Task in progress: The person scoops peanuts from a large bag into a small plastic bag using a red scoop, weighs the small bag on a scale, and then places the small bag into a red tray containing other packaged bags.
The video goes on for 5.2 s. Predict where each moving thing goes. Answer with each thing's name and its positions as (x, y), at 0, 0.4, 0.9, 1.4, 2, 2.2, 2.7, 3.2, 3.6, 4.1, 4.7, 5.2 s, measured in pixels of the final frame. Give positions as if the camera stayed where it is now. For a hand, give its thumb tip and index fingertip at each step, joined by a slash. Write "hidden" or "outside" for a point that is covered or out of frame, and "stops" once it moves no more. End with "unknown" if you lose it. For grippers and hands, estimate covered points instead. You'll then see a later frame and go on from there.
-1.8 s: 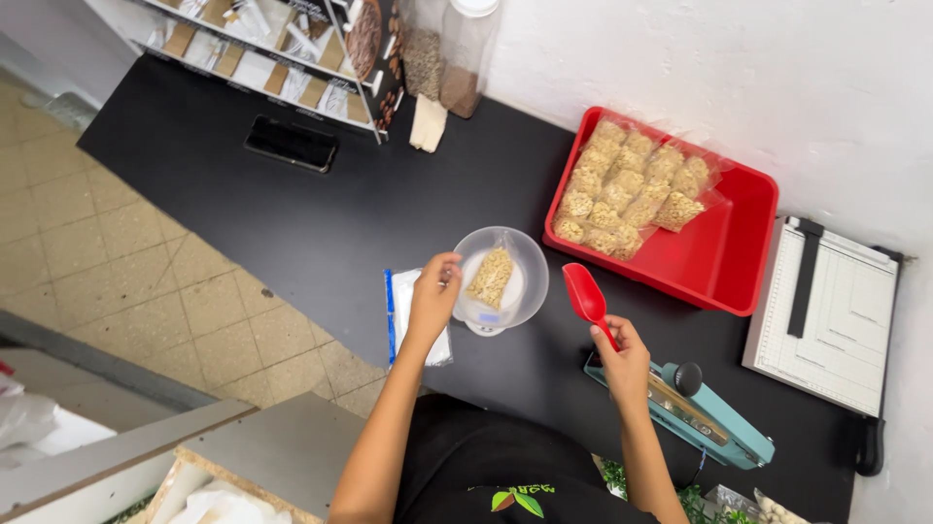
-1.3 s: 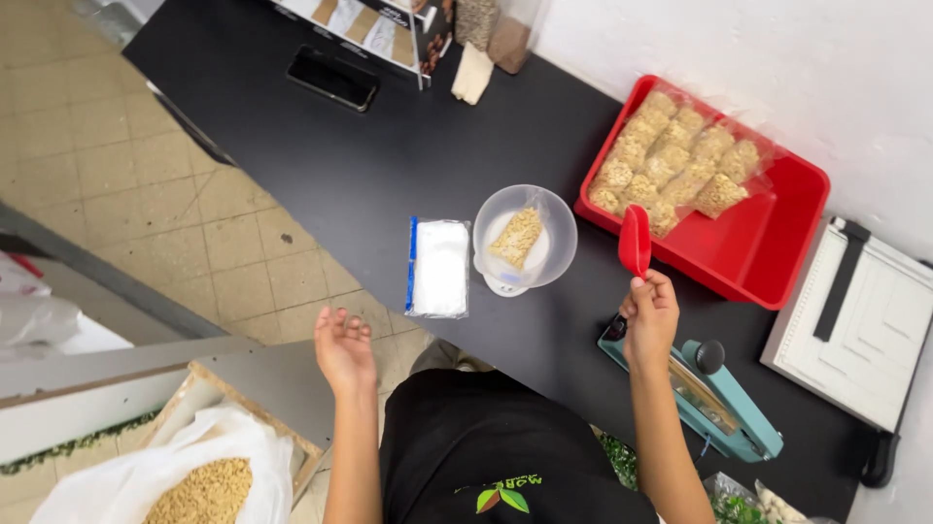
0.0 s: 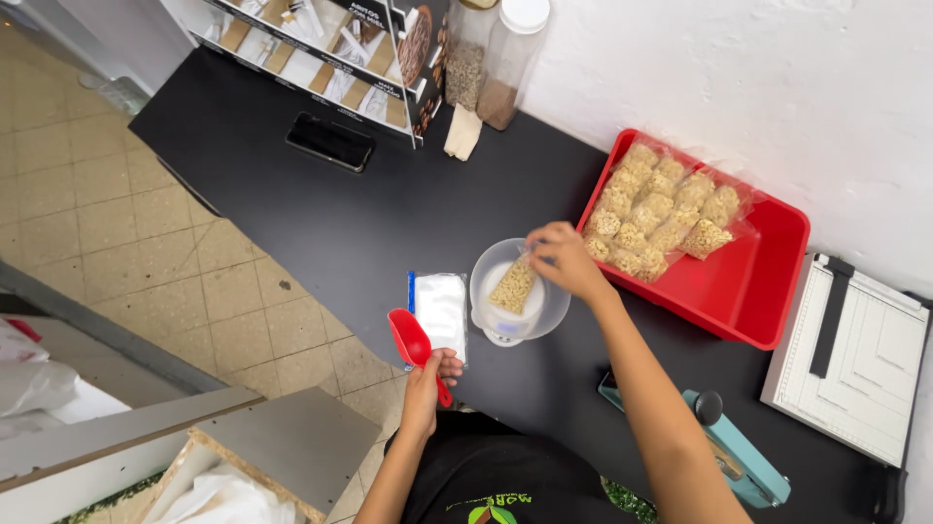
red plastic scoop: (413, 342) (426, 311) (424, 312) (417, 310) (423, 311) (424, 311) (408, 318) (391, 327) (381, 347) (405, 345) (408, 344) (376, 304)
small filled bag of peanuts: (515, 284) (526, 264) (526, 266) (559, 254) (705, 253) (698, 252) stops
pack of empty plastic bags with blue strip: (439, 314) (439, 314) (439, 314) (439, 314) (439, 314) (439, 314) (439, 314) (439, 314) (439, 314) (433, 311) (430, 327) (402, 306)
left hand: (437, 351)/(455, 353) (449, 323)/(466, 329) (449, 324)/(465, 331) (443, 322)/(456, 327) (441, 334)/(451, 325) (443, 334)/(449, 324) (422, 338)/(422, 319) (415, 353)/(403, 348) (411, 367)/(396, 364) (428, 377)/(406, 363) (426, 373)/(408, 360) (401, 324)/(401, 318)
right hand: (526, 261)/(532, 265) (519, 283)/(530, 287) (538, 276)/(543, 275) (582, 247)/(580, 239) (731, 241)/(737, 249) (714, 240)/(721, 250) (721, 231)/(726, 215) (517, 379)/(500, 366) (420, 349)/(418, 317) (435, 344)/(427, 324) (432, 333)/(424, 320) (436, 313)/(441, 282)

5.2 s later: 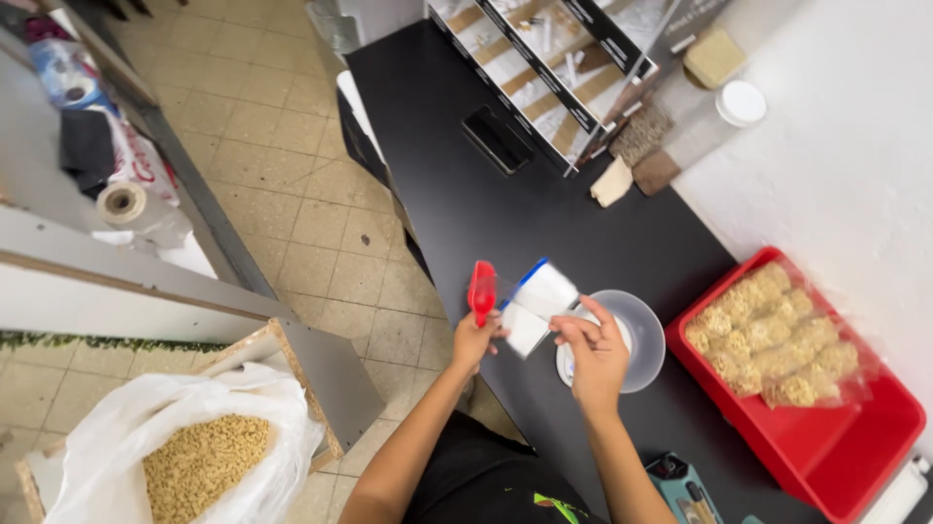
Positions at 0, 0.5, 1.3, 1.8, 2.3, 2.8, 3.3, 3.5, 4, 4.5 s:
red plastic scoop: (483, 293) (390, 360) (178, 509) (129, 507) (133, 414) (161, 471) (177, 461) (167, 453) (165, 463) (163, 509)
small clear plastic bag: (555, 323) (483, 387) (304, 473) outside outside (176, 507) (188, 497) (182, 507) (183, 507) (188, 521)
left hand: (497, 320)/(498, 316) (426, 403)/(421, 372) outside outside outside (174, 510)/(168, 508) (179, 508)/outside outside outside outside
right hand: (564, 324)/(579, 299) (498, 377)/(492, 376) (314, 460)/(314, 459) outside/(148, 521) (161, 451)/(171, 457) (183, 496)/(186, 489) (209, 473)/(214, 465) (197, 494)/(202, 480) (193, 480)/(194, 471) (193, 523)/(179, 502)

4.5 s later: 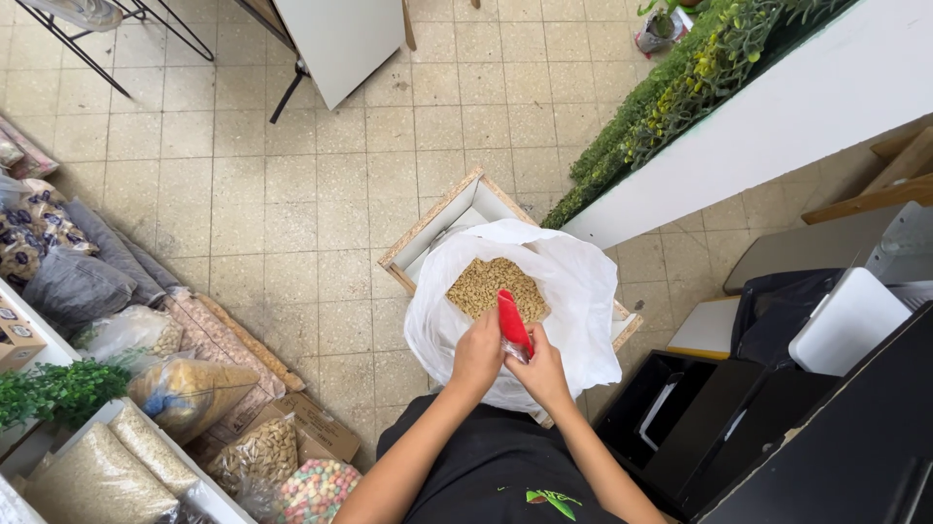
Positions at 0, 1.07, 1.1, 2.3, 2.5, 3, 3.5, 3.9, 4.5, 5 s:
red plastic scoop: (512, 323) (528, 325) (528, 325) (502, 275) (499, 278) (493, 287) (500, 329) hidden hidden hidden
small clear plastic bag: (510, 351) (519, 351) (520, 352) (469, 344) (467, 339) (479, 350) (488, 346) (483, 343) (488, 344) (493, 350)
left hand: (499, 335)/(503, 319) (505, 353)/(510, 344) (505, 353)/(511, 345) (463, 358)/(474, 340) (462, 355)/(470, 340) (472, 364)/(481, 350) (479, 363)/(489, 348) (475, 361)/(487, 343) (480, 361)/(493, 344) (484, 368)/(496, 350)
right hand: (507, 354)/(519, 334) (530, 351)/(536, 342) (531, 350)/(537, 342) (505, 273)/(516, 256) (488, 271)/(492, 250) (465, 294)/(451, 281) (502, 318)/(485, 324) (486, 259)/(462, 259) (539, 299)/(538, 283) (517, 337)/(523, 334)

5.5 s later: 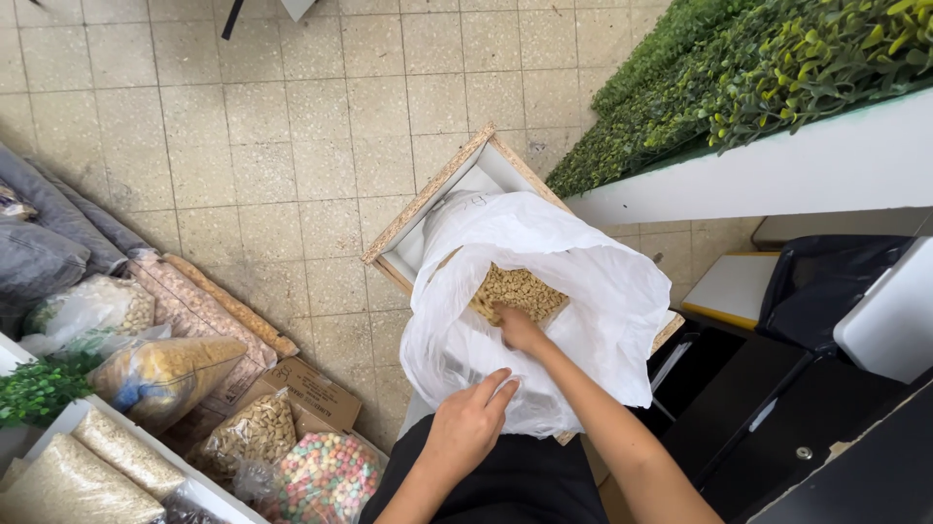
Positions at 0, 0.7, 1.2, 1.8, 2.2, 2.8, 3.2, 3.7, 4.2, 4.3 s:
red plastic scoop: hidden (477, 304) (527, 313) (557, 363) (559, 363) (555, 364) (558, 370) (545, 320) (503, 304) (507, 318)
small clear plastic bag: (506, 383) (501, 383) (490, 337) (522, 324) (527, 331) (531, 339) (528, 341) (507, 328) stops
left hand: (497, 406)/(513, 380) (495, 400)/(509, 380) (482, 358)/(493, 341) (509, 325)/(515, 318) (519, 336)/(532, 323) (520, 339)/(534, 329) (527, 342)/(539, 333) (488, 346)/(504, 332) (473, 364)/(486, 339) (474, 363)/(487, 338)
right hand: (500, 322)/(490, 302) (479, 310)/(474, 311) (545, 340)/(540, 333) (583, 395)/(582, 376) (581, 392)/(584, 378) (576, 381)/(582, 374) (582, 387)/(587, 379) (572, 352)/(565, 342) (518, 329)/(510, 320) (516, 331)/(503, 322)

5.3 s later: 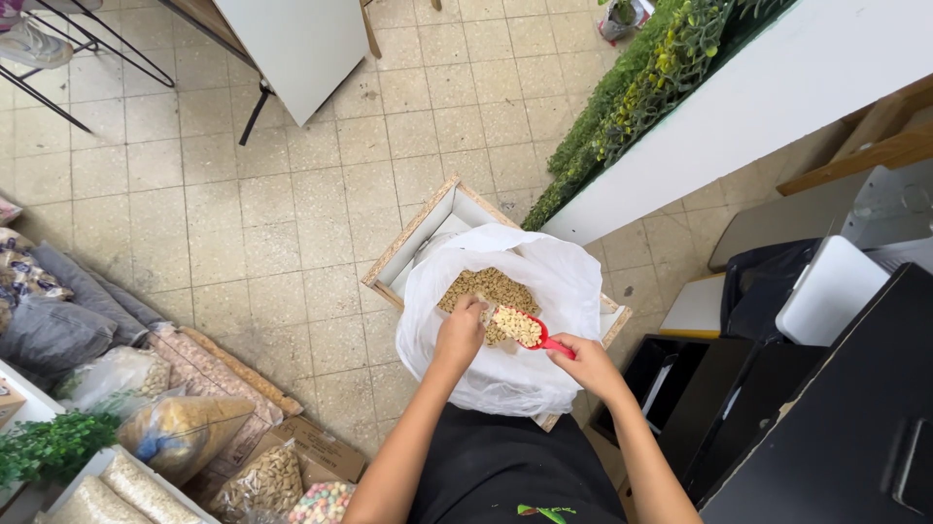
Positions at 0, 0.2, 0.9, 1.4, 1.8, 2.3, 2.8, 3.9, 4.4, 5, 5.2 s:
red plastic scoop: (523, 330) (519, 330) (524, 333) (527, 331) (548, 326) (530, 313) (492, 328) (517, 323) (510, 328) (507, 327) (525, 323)
small clear plastic bag: (485, 314) (491, 316) (500, 325) (502, 328) (480, 316) (477, 309) (474, 301) (491, 327) stops
left hand: (479, 324)/(487, 309) (483, 327)/(494, 309) (493, 325)/(504, 314) (495, 328)/(507, 316) (477, 325)/(492, 309) (466, 325)/(480, 309) (464, 320)/(475, 301) (481, 321)/(492, 302) stops
right hand: (549, 353)/(542, 344) (543, 353)/(538, 341) (547, 349)/(545, 341) (551, 346)/(550, 340) (567, 349)/(568, 339) (539, 340)/(539, 329) (496, 337)/(492, 330) (556, 342)/(536, 322) (543, 345)/(526, 325) (522, 350)/(517, 336) (536, 344)/(534, 333)

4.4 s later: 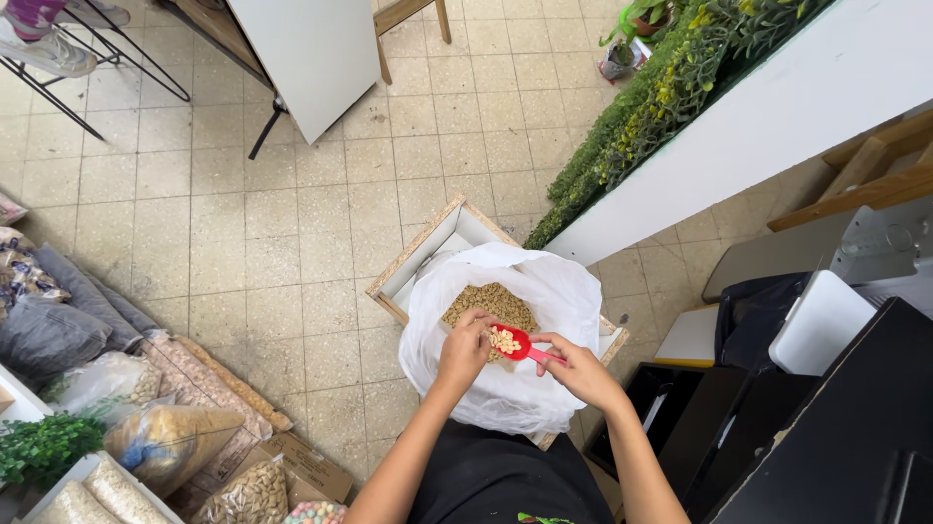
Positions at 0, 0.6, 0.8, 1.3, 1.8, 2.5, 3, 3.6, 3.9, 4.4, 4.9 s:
red plastic scoop: (513, 344) (511, 342) (528, 340) (523, 336) (515, 326) (511, 322) (533, 323) (555, 329) (565, 355) (544, 338) (538, 325)
small clear plastic bag: (491, 349) (493, 346) (494, 343) (504, 351) (528, 374) (528, 371) (553, 361) (594, 384) (580, 395) (554, 388) (534, 346)
left hand: (482, 338)/(496, 320) (482, 337)/(497, 321) (482, 336)/(497, 319) (491, 354)/(513, 339) (519, 378)/(531, 374) (518, 376)/(533, 360) (554, 359)/(552, 354) (619, 397)/(616, 395) (609, 398)/(607, 348) (562, 366)/(568, 361) (515, 317)/(529, 325)
right hand: (546, 362)/(529, 342) (525, 365)/(521, 352) (539, 360)/(537, 350) (517, 379)/(516, 353) (502, 380)/(503, 361) (502, 383)/(507, 351) (522, 377)/(537, 352) (556, 397)/(575, 371) (557, 409)/(575, 381) (531, 403)/(540, 381) (518, 375)/(516, 370)

